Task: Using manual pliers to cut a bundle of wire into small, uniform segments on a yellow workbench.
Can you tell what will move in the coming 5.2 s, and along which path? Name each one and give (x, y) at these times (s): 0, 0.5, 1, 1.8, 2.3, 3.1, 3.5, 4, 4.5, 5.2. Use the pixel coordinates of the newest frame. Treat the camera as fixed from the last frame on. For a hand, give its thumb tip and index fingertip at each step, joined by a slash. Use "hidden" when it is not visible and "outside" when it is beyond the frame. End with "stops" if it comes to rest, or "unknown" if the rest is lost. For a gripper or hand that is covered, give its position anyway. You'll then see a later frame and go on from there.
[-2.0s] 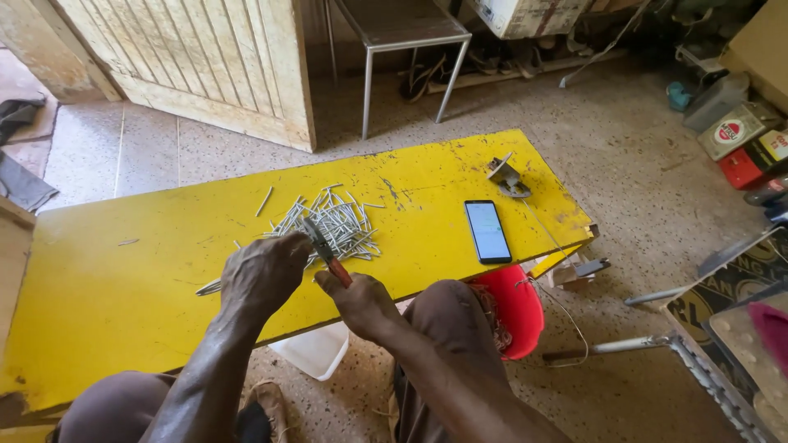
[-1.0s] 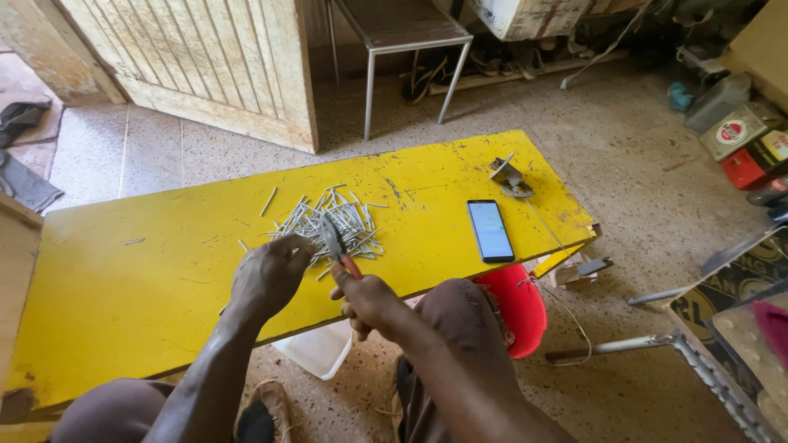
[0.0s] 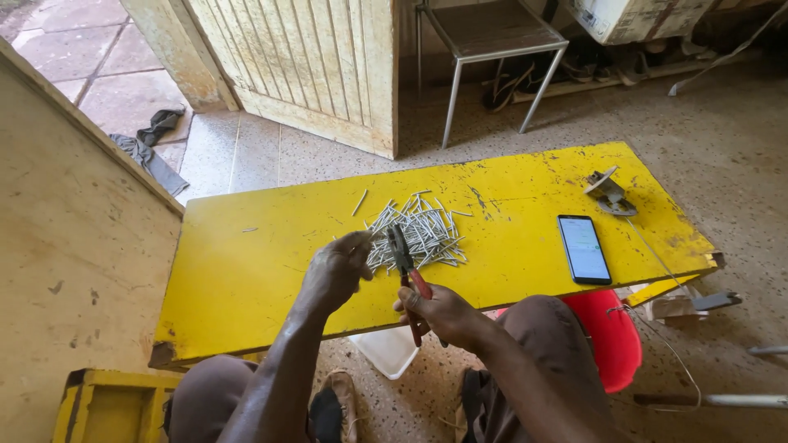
red-handled pliers: (406, 268) (399, 274) (403, 265) (407, 264) (414, 262) (427, 246) (408, 269) (403, 276) (401, 271) (402, 277)
bent length of silver wire: (373, 239) (370, 242) (379, 247) (381, 241) (381, 243) (381, 247) (367, 247) (363, 251) (356, 248) (335, 237)
left hand: (371, 246)/(376, 239) (370, 249)/(374, 256) (380, 252)/(381, 269) (379, 249)/(384, 259) (385, 247)/(383, 252) (384, 258)/(390, 249) (370, 252)/(375, 242) (370, 258)/(370, 243) (354, 233)/(365, 252) (358, 226)/(344, 250)
right hand: (400, 286)/(398, 304) (390, 289)/(394, 303) (391, 287)/(401, 305) (399, 281)/(405, 305) (404, 276)/(400, 296) (416, 265)/(415, 256) (408, 288)/(404, 284) (404, 294)/(401, 290) (399, 293)/(402, 299) (396, 296)/(408, 315)

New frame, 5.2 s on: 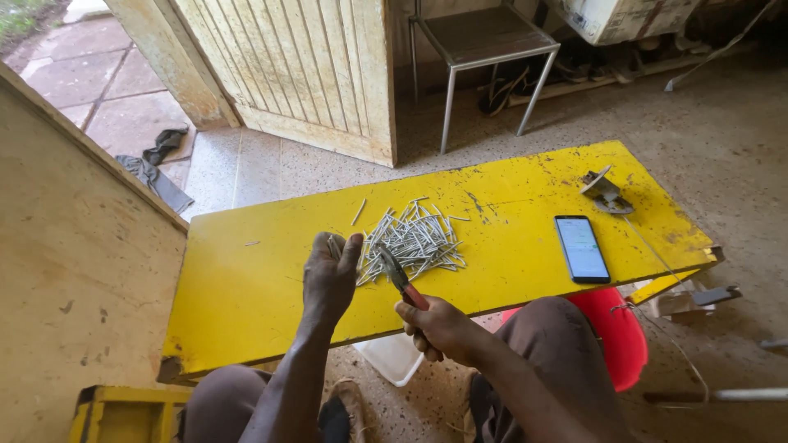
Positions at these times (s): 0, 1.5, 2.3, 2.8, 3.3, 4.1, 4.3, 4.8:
red-handled pliers: (403, 284) (399, 285) (401, 281) (402, 274) (408, 274) (422, 266) (428, 266) (439, 253)
bent length of silver wire: (335, 247) (354, 244) (361, 241) (349, 240) (364, 258) (389, 288) (396, 295) (402, 292)
left hand: (357, 236)/(344, 259) (358, 236)/(369, 252) (364, 227)/(371, 244) (361, 227)/(365, 241) (397, 261)/(391, 277) (391, 283)/(391, 287) (412, 302)/(403, 297) (423, 291)/(414, 287)
right hand: (397, 303)/(410, 321) (390, 299)/(406, 322) (399, 293)/(407, 315) (385, 287)/(379, 306) (390, 282)/(389, 284) (397, 272)/(405, 282) (407, 272)/(414, 281) (413, 256)/(426, 265)

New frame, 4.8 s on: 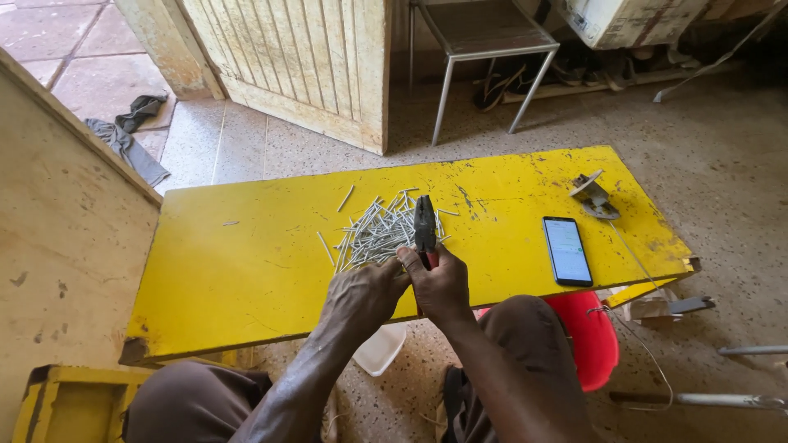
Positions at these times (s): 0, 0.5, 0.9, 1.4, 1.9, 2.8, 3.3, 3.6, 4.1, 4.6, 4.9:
red-handled pliers: (426, 245) (430, 244) (425, 254) (418, 292) stops
bent length of silver wire: (385, 283) (392, 280) (345, 269) (356, 279) (368, 297) (370, 281) (391, 264) (393, 262) (406, 269) stops
left hand: (407, 283)/(398, 278) (390, 268)/(385, 265) (322, 225)/(327, 242) (344, 237)/(348, 249) (351, 246)/(354, 257) (354, 247)/(359, 250) (382, 250)/(387, 268) (374, 252)/(383, 261) (401, 271)/(404, 280) stops
right hand: (399, 247)/(411, 256) (406, 248)/(413, 254) (408, 250)/(406, 273) (410, 312)/(426, 299) (373, 309)/(377, 271) (384, 282)/(388, 291) (421, 262)/(403, 268) (429, 261)/(410, 279) (425, 251)/(416, 278) (432, 253)/(415, 280) (426, 258)/(426, 277)

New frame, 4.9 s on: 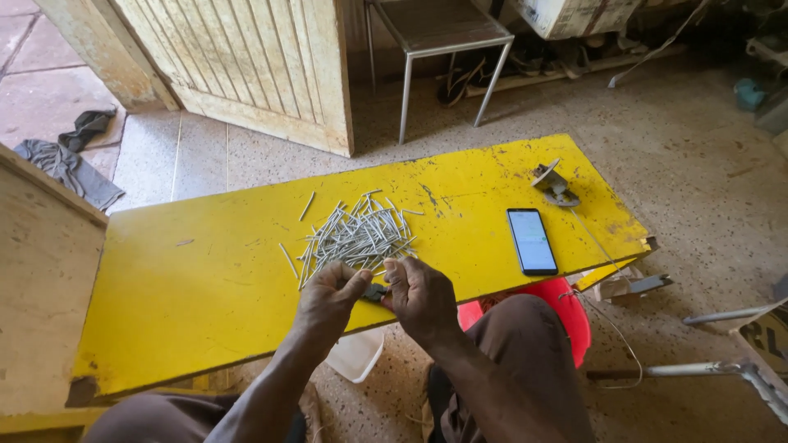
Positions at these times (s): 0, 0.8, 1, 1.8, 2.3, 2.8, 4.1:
bent length of silver wire: (376, 273) (384, 272) (386, 267) (368, 272) (379, 267) (371, 273) (357, 315)
left hand: (368, 274)/(366, 285) (373, 271)/(381, 273) (368, 269)/(379, 269) (347, 264)/(377, 290) (354, 266)/(367, 304) (381, 284)/(383, 313) (340, 255)/(337, 298)
right hand: (389, 262)/(393, 281) (408, 253)/(388, 276) (410, 252)/(387, 270) (400, 248)/(383, 258) (400, 246)/(380, 267) (377, 263)/(381, 276) (382, 254)/(369, 289)

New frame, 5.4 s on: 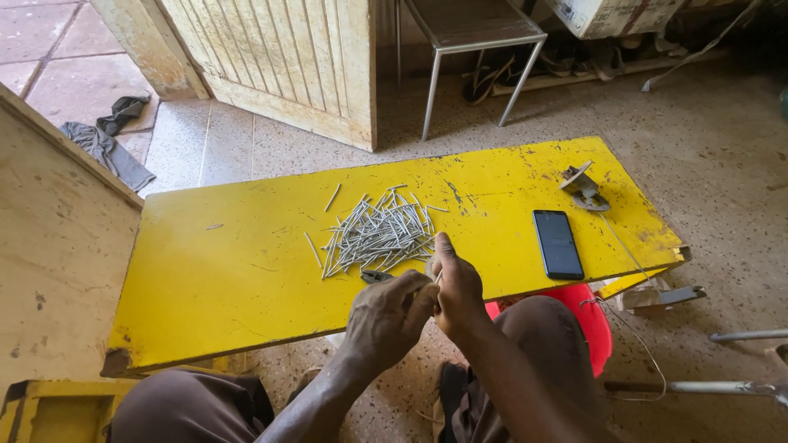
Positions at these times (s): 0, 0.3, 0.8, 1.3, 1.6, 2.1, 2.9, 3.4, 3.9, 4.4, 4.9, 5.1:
red-handled pliers: (401, 287) (401, 287) (401, 287) (401, 287) (399, 286) (394, 272) (394, 265) (396, 265) (402, 265) (401, 262) (407, 254) (408, 253)
bent length of silver wire: (433, 282) (423, 266) (415, 274) (345, 278) (355, 255) (358, 245) (367, 252) (369, 251) (371, 253) (371, 251) (379, 253) (375, 260)
left hand: (434, 288)/(436, 293) (405, 269)/(401, 295) (394, 271)/(426, 284) (358, 257)/(367, 263) (361, 246)/(369, 251) (359, 245)/(367, 253) (365, 254)/(379, 244) (365, 256)/(377, 245) (369, 255)/(382, 246) (370, 252)/(380, 246) (377, 245)/(384, 248) (376, 252)/(384, 259)
right hand: (443, 235)/(444, 278) (453, 235)/(432, 265) (452, 230)/(434, 263) (414, 323)/(426, 278) (433, 293)/(431, 294) (421, 301)/(404, 283) (407, 310)/(397, 279) (408, 305)/(400, 277) (392, 290)/(403, 300) (398, 280)/(409, 294) (399, 267)/(384, 288) (393, 268)/(385, 282)

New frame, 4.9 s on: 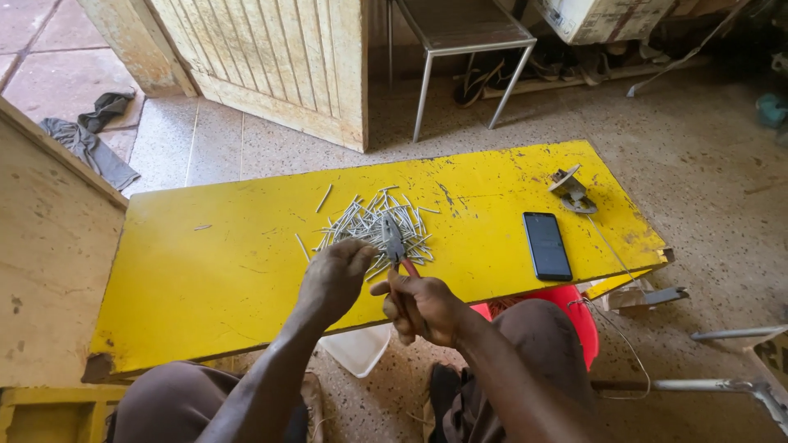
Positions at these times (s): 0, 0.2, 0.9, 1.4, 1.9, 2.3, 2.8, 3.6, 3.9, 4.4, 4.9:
red-handled pliers: (399, 257) (400, 256) (407, 243) (402, 240) (393, 243) (386, 251) (407, 242) (417, 239) (439, 232) (437, 235) (428, 229)
bent length of silver wire: (371, 256) (366, 262) (366, 277) (376, 262) (349, 247) (346, 230) (372, 254) (379, 264) (394, 261) (399, 262) (391, 255)
left hand: (368, 248)/(375, 250) (368, 255)/(375, 261) (366, 282)/(364, 274) (370, 249)/(371, 257) (348, 249)/(354, 238) (337, 237)/(354, 231) (360, 251)/(373, 230) (367, 278)/(386, 262) (386, 268)/(394, 270) (390, 275)/(408, 272) (382, 265)/(392, 277)
right hand: (390, 270)/(375, 291) (384, 271)/(377, 284) (381, 264)/(382, 272) (382, 255)/(380, 262) (388, 258)/(372, 253) (394, 286)/(364, 270) (385, 253)/(388, 259) (389, 247)/(394, 253) (415, 234)/(408, 239) (419, 240)/(417, 248) (409, 234)/(409, 239)

